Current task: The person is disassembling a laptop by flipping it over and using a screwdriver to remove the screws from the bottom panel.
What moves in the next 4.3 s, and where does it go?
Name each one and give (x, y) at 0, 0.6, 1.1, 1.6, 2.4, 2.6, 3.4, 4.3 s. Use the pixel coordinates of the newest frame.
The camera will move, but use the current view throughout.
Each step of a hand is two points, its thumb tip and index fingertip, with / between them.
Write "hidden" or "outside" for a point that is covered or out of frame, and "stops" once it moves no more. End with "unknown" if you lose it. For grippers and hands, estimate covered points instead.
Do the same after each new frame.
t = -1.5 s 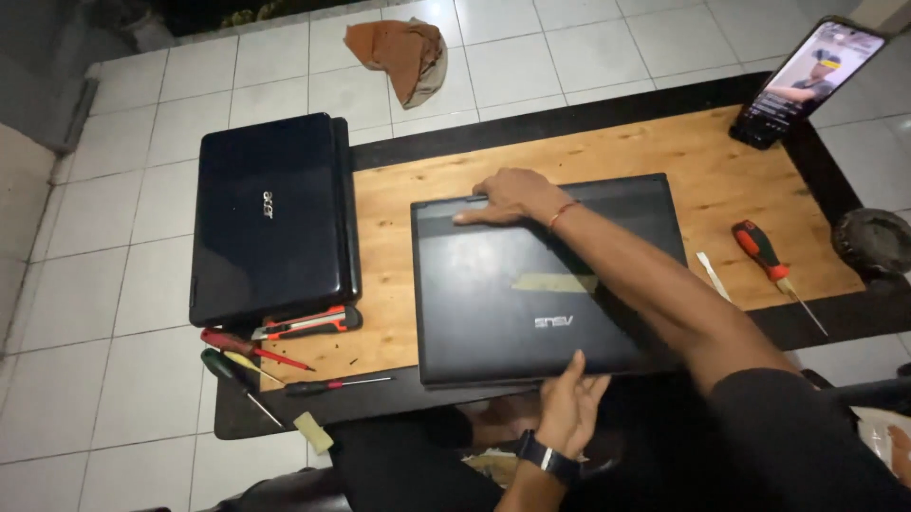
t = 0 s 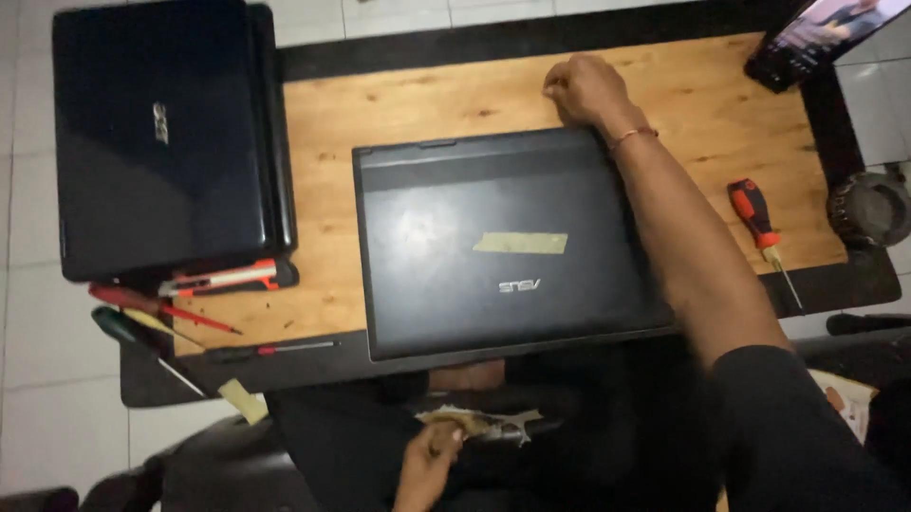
ASUS laptop with tape on its dark grey lid: (512, 242) (514, 241) (513, 224) (518, 216) (522, 202) (530, 170) (521, 142) (518, 190)
left hand: (464, 435)/(464, 424) (433, 358)/(360, 315) (432, 355)/(349, 316) (432, 351)/(343, 318) (427, 334)/(343, 298) (408, 276)/(336, 239) (386, 237)/(327, 203) (426, 333)/(352, 288)
right hand: (550, 93)/(546, 91) (693, 68)/(691, 68) (529, 352)/(521, 308) (523, 346)/(514, 331) (534, 329)/(530, 301) (550, 280)/(551, 240) (700, 212)/(732, 156) (620, 308)/(660, 256)

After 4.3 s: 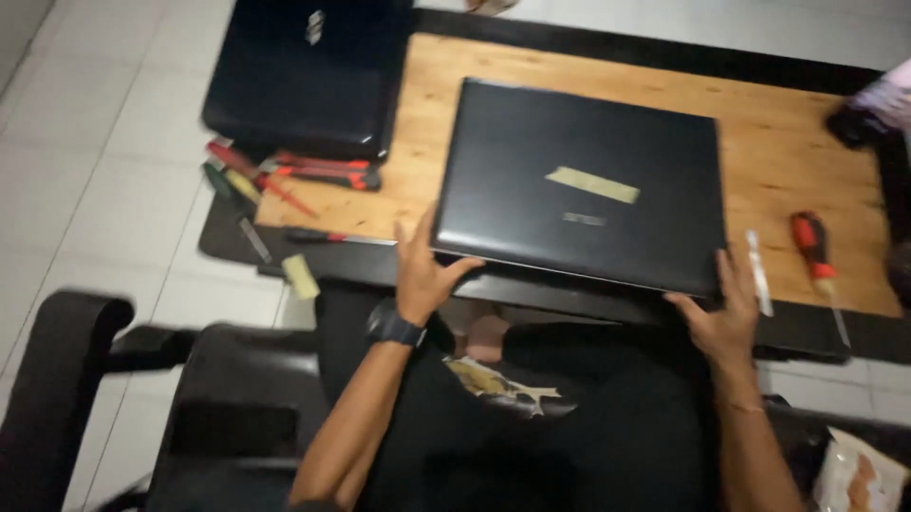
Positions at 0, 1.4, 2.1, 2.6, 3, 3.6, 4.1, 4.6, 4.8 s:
ASUS laptop with tape on its dark grey lid: (584, 185) (579, 185) (581, 185) (579, 183) (589, 168) (608, 134) (611, 137) (609, 134) (612, 128)
left hand: (483, 261)/(431, 201) (483, 270)/(425, 197) (477, 261)/(424, 200) (471, 258)/(427, 202) (489, 232)/(427, 171) (514, 174)/(446, 108) (512, 170)/(427, 130) (515, 173)/(429, 127) (527, 154)/(439, 110)
right hand: (665, 295)/(718, 247) (558, 278)/(560, 255) (528, 271)/(527, 245) (527, 267)/(520, 250) (562, 241)/(544, 201) (623, 190)/(613, 144) (667, 186)/(643, 161) (616, 180)/(606, 160) (629, 177)/(622, 141)

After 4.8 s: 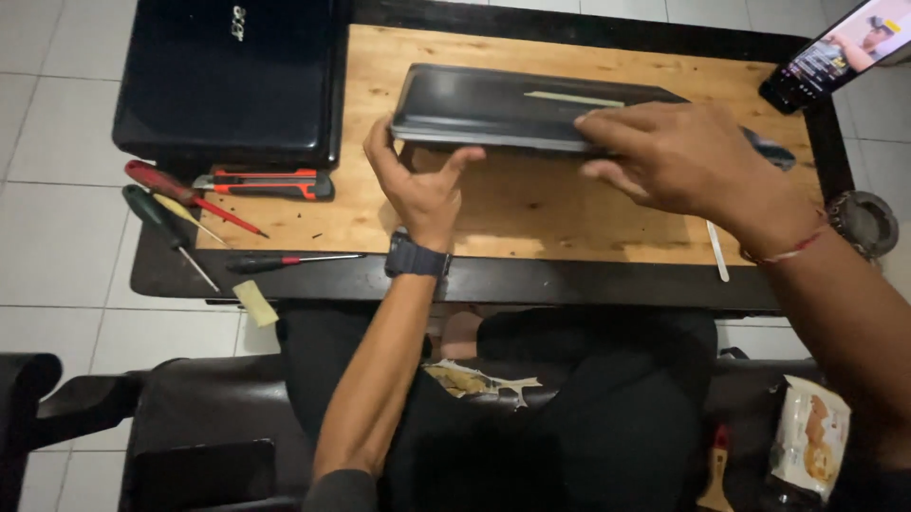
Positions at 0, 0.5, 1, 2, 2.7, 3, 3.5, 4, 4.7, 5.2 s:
ASUS laptop with tape on its dark grey lid: (569, 117) (560, 62) (595, 95) (556, 174) (557, 173) (555, 178) (551, 180) (554, 175) (565, 165) (540, 140)
left hand: (486, 150)/(388, 110) (482, 48)/(392, 29) (475, 97)/(379, 71) (465, 271)/(402, 221) (455, 275)/(403, 243) (450, 268)/(393, 239) (442, 253)/(392, 235) (440, 245)/(393, 232) (485, 307)/(446, 252) (486, 316)/(444, 260)
right hand: (591, 165)/(580, 130) (657, 93)/(700, 35) (604, 118)/(615, 81) (548, 268)/(553, 239) (542, 267)/(555, 238) (545, 269)/(553, 244) (536, 267)/(545, 235) (547, 269)/(571, 229) (660, 193)/(656, 178) unknown

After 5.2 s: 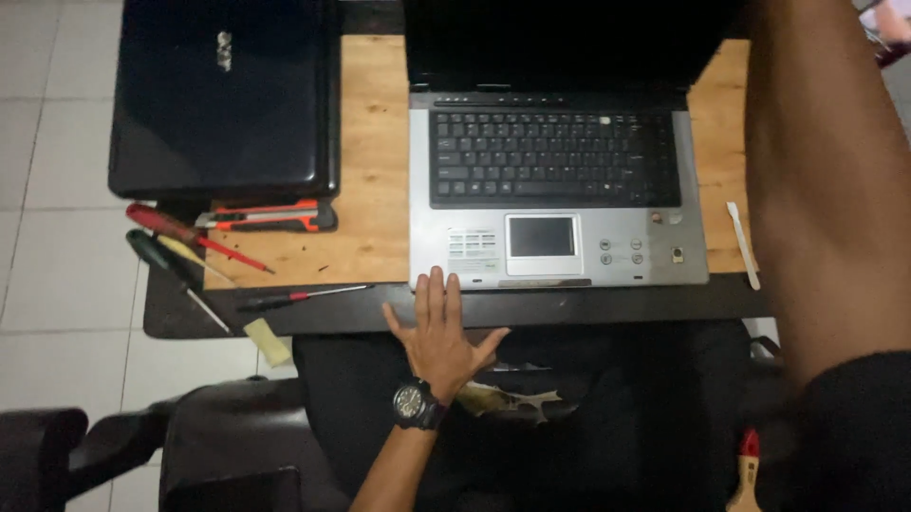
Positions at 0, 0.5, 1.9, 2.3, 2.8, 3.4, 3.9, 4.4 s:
ASUS laptop with tape on its dark grey lid: (552, 142) (561, 141) (570, 133) (570, 134) (566, 112) stops
left hand: (503, 328)/(456, 274) (509, 326)/(459, 273) (465, 288)/(428, 269) (466, 285)/(428, 268) (461, 284)/(427, 266) (463, 284)/(424, 266) (462, 285)/(424, 272) (460, 283)/(424, 277)

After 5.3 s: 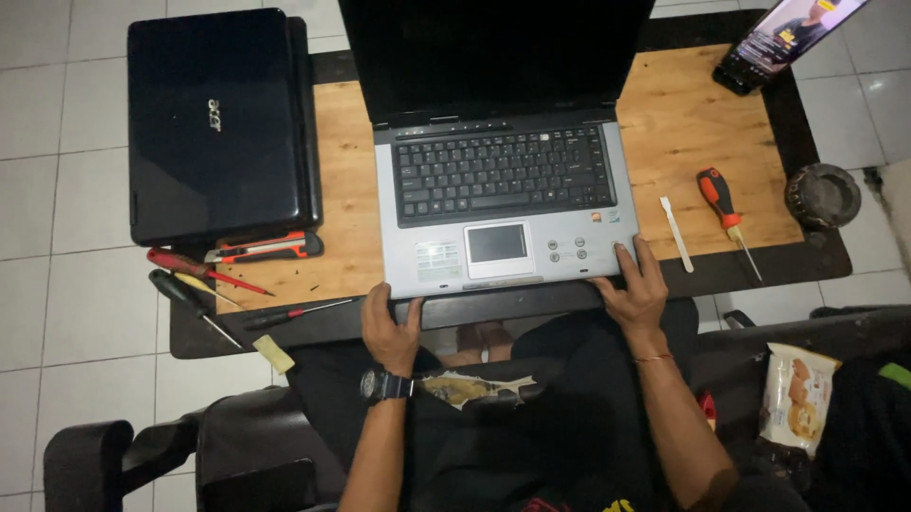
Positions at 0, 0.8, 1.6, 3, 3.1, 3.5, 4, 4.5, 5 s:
ASUS laptop with tape on its dark grey lid: (501, 148) (500, 148) (500, 150) (498, 150) (498, 151) (499, 149) (506, 143) (508, 130) (503, 122)
left hand: (419, 298)/(388, 285) (421, 299)/(390, 288) (411, 300)/(393, 289) (422, 299)/(392, 294) (421, 299)/(392, 294) (417, 299)/(389, 292) (394, 278)/(377, 273) (394, 248)/(367, 234) (405, 258)/(378, 206)
right hand: (588, 274)/(618, 244) (587, 275)/(618, 249) (586, 275)/(618, 248) (586, 276)/(617, 249) (587, 276)/(618, 249) (590, 277)/(620, 248) (605, 255)/(639, 226) (617, 233)/(664, 201) (615, 238)/(674, 189)

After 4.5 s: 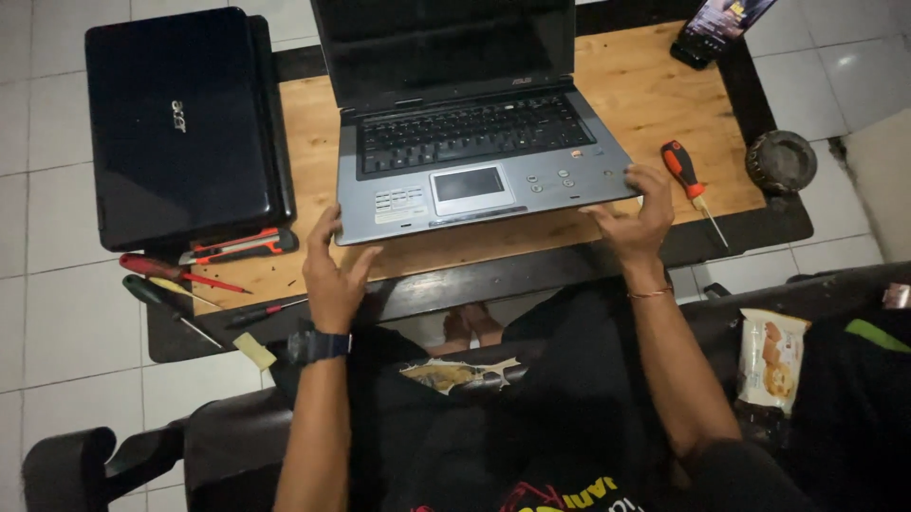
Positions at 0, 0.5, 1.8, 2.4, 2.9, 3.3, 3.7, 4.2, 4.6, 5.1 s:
ASUS laptop with tape on its dark grey lid: (467, 114) (463, 107) (463, 110) (467, 132) (469, 135) (467, 138) (464, 138) (465, 139) (471, 139) (469, 128)
left hand: (365, 238)/(336, 225) (377, 248)/(347, 197) (339, 54)/(343, 66) (339, 75)/(344, 77) (334, 91)/(341, 117) (333, 105)/(347, 124) (331, 102)/(336, 135) (332, 102)/(337, 136) (333, 102)/(338, 128) (330, 68)/(338, 80)
right hand: (581, 209)/(624, 175) (580, 215)/(633, 163) (577, 221)/(622, 178) (576, 242)/(609, 207) (582, 245)/(600, 213) stops

